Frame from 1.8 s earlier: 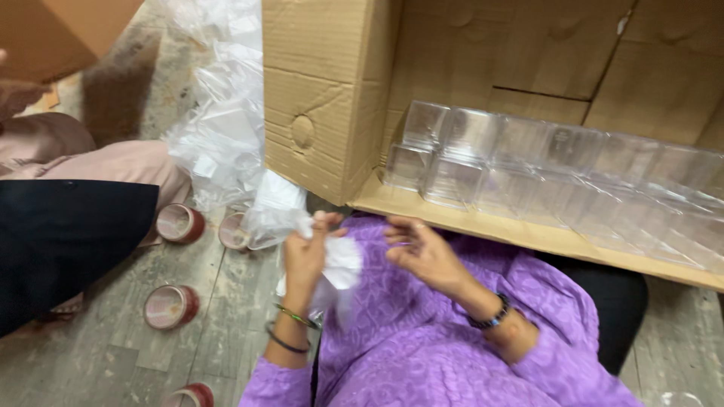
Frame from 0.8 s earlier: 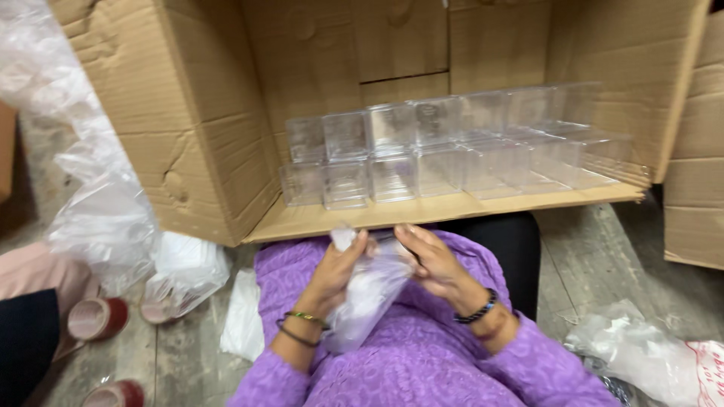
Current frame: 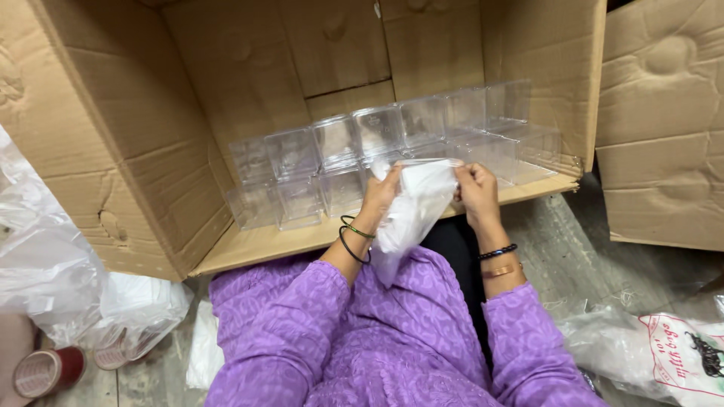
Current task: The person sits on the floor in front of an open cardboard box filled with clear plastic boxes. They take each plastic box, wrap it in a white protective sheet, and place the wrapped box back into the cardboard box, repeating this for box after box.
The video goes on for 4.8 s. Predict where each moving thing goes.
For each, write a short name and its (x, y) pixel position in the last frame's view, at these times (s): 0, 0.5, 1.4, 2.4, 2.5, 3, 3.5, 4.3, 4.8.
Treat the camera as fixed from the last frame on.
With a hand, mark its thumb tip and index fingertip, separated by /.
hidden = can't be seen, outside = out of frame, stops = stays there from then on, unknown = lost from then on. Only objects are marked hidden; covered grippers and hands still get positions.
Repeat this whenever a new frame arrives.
translucent white plastic sheet: (409, 213) (380, 277) (78, 266) (374, 223) (381, 221) (391, 235) (310, 263) (322, 313) (308, 326)
clear plastic box: hidden hidden hidden hidden hidden hidden (389, 187) (353, 263) (310, 272)
clear plastic box: (536, 149) (536, 149) (538, 152) (509, 154) (510, 147) (522, 160) (510, 152) stops
left hand: (400, 164)/(403, 181) (372, 234)/(394, 240) (124, 262)/(116, 270) (441, 181)/(422, 185) (448, 179)/(429, 184) (437, 189)/(413, 179) (332, 205)/(318, 210) (320, 264)/(326, 214) (298, 287)/(291, 237)
right hand: (458, 166)/(457, 174) (410, 206)/(411, 204) (533, 147)/(563, 140) (482, 157)/(523, 139) (486, 155)/(526, 139) (487, 167)/(528, 148) (392, 187)/(410, 161) (363, 248)/(359, 218) (322, 312)/(328, 234)

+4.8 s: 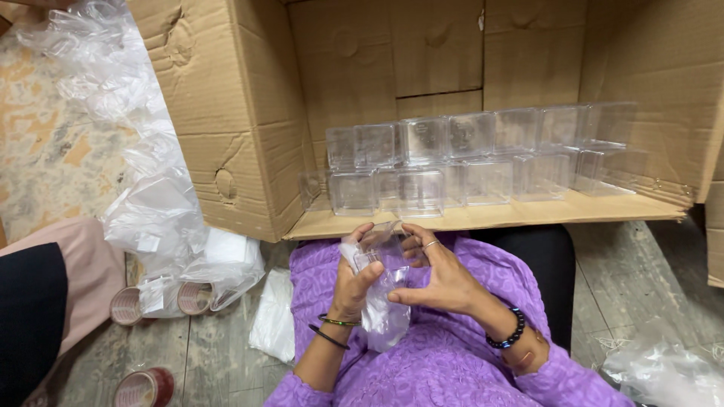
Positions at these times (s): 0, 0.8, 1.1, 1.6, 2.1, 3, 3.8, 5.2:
translucent white plastic sheet: (380, 308) (376, 314) (377, 312) (373, 313) (367, 339) (303, 243) (284, 242) (309, 241)
clear plastic box: (387, 258) (387, 262) (388, 260) (387, 270) (411, 294) (465, 196) hidden hidden
left hand: (380, 268)/(372, 223) (382, 276)/(367, 232) (385, 275)/(370, 231) (376, 266)/(376, 236) (393, 267)/(405, 257) (373, 195)/(349, 201) (338, 195)/(316, 187) (364, 198)/(329, 188)
right hand: (394, 298)/(406, 226) (395, 290)/(407, 239) (395, 296)/(402, 244) (396, 307)/(395, 244) (423, 334)/(419, 268) (452, 209)/(480, 180) (377, 167)/(374, 112) (348, 170)/(339, 129)

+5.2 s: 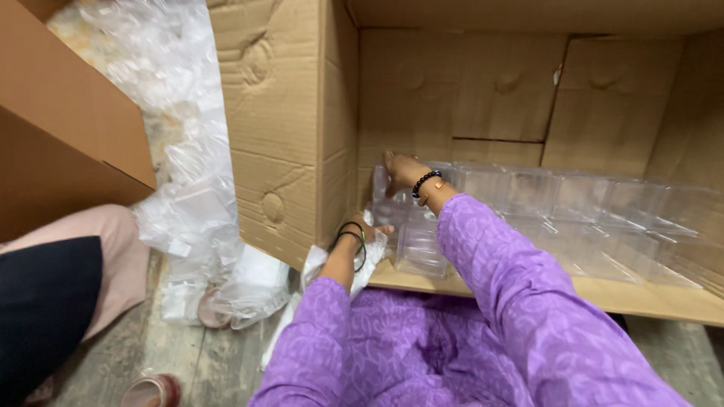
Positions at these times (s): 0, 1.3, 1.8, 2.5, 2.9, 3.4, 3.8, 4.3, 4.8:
translucent white plastic sheet: (334, 262) (319, 259) (376, 344) (376, 297) (384, 321) (401, 378) (401, 391) (405, 405) (399, 402)
clear plastic box: hidden (483, 250) (523, 268) (558, 262) (565, 294) (440, 305) (462, 329) (438, 329) (440, 336)
left hand: (397, 229)/(361, 210) (386, 213)/(350, 206) (423, 297)/(399, 251) (428, 246)/(407, 249) (422, 270)/(411, 250) (441, 327)/(425, 267) (423, 352)/(431, 281) (450, 379)/(434, 297) (453, 389)/(442, 304)
right hand: (387, 199)/(384, 156) (463, 273)/(485, 215) (519, 274)/(541, 236) (577, 260)/(591, 245) (589, 292)/(577, 260) (451, 350)/(464, 283) (462, 387)/(483, 304) (450, 350)/(475, 295) (456, 392)/(478, 325)

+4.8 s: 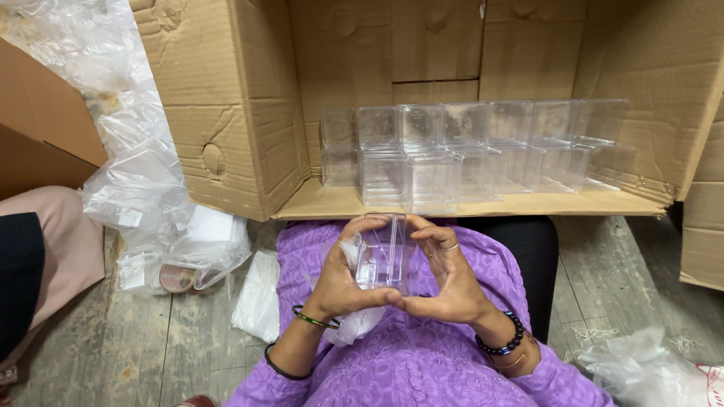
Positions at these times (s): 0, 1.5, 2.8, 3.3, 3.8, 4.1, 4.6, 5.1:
translucent white plastic sheet: (348, 314) (345, 328) (344, 311) (345, 309) (353, 338) (350, 336) (345, 318) (346, 232)
clear plastic box: (382, 253) (380, 265) (367, 264) (376, 263) (376, 267) (377, 268) (370, 267) (496, 184)
left hand: (397, 296)/(383, 224) (390, 306)/(373, 224) (370, 268)/(353, 220) (364, 242)/(372, 223) (383, 305)/(360, 227) (389, 300)/(364, 231) (371, 265)/(355, 225) (358, 195)/(356, 191)
right hand: (402, 301)/(414, 236) (400, 313)/(399, 248) (387, 313)/(386, 254) (390, 312)/(393, 258) (400, 310)/(394, 245) (394, 314)/(392, 247) (383, 309)/(383, 247) (478, 203)/(514, 173)

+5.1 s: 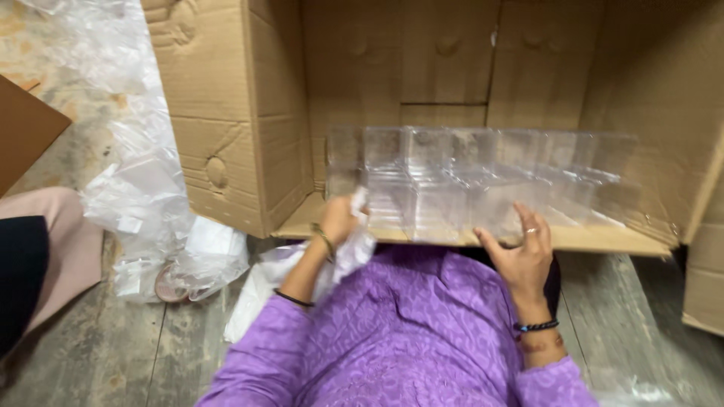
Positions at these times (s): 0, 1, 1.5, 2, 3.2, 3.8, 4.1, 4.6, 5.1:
translucent white plastic sheet: (345, 249) (296, 224) (297, 248) (318, 202) (320, 231) (317, 217) (313, 213) (309, 214) (336, 273)
clear plastic box: (344, 184) (319, 173) hidden hidden hidden hidden hidden hidden hidden
clear plastic box: hidden hidden (614, 215) (559, 222) (504, 218) (549, 239) (544, 235) (558, 226) hidden
left hand: (360, 212)/(358, 208) (317, 175)/(292, 179) (316, 188)/(319, 180) (339, 153)/(316, 161) (339, 199)/(352, 174) (345, 186)/(329, 187) (342, 183)/(331, 181) (329, 157)/(306, 149) (374, 220)/(355, 203)
right hand: (481, 230)/(518, 203) (573, 253)/(593, 243) (588, 224)/(645, 201) (550, 224)/(566, 213) (472, 241)/(515, 186) (547, 239)/(566, 215) (547, 234)/(572, 213) (565, 230)/(597, 208) (591, 232)/(613, 220)

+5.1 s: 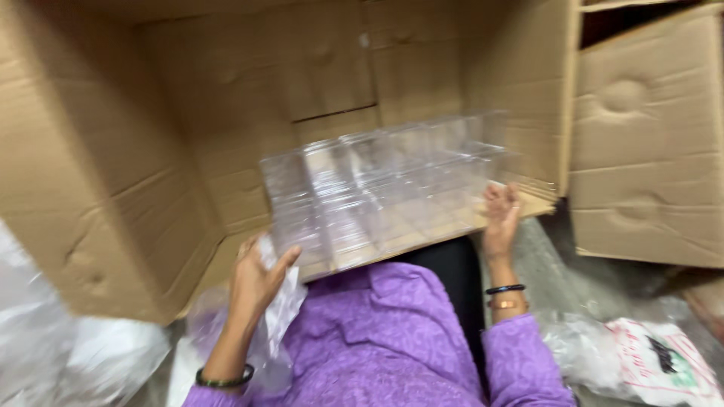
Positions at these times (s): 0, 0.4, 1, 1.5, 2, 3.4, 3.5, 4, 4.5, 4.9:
translucent white plastic sheet: (271, 317) (274, 323) (274, 322) (275, 323) (277, 319) (270, 326) (270, 320) (289, 313) (299, 343) (307, 342)
left hand: (296, 250)/(272, 236) (289, 255)/(273, 258) (284, 259)/(264, 262) (286, 264)/(267, 265) (281, 267)/(261, 271) (281, 253)/(268, 245) (284, 249)/(272, 243) (282, 261)/(281, 247) (289, 291)/(285, 303) (292, 290)/(293, 294)
right hand: (494, 200)/(508, 183) (487, 172)/(523, 147) (504, 192)/(494, 159) (474, 207)/(485, 175) (473, 160)/(463, 118) (511, 188)/(545, 165) (495, 187)/(521, 164) (313, 361)/(323, 273) (322, 289)/(315, 268) (324, 282)/(318, 282)

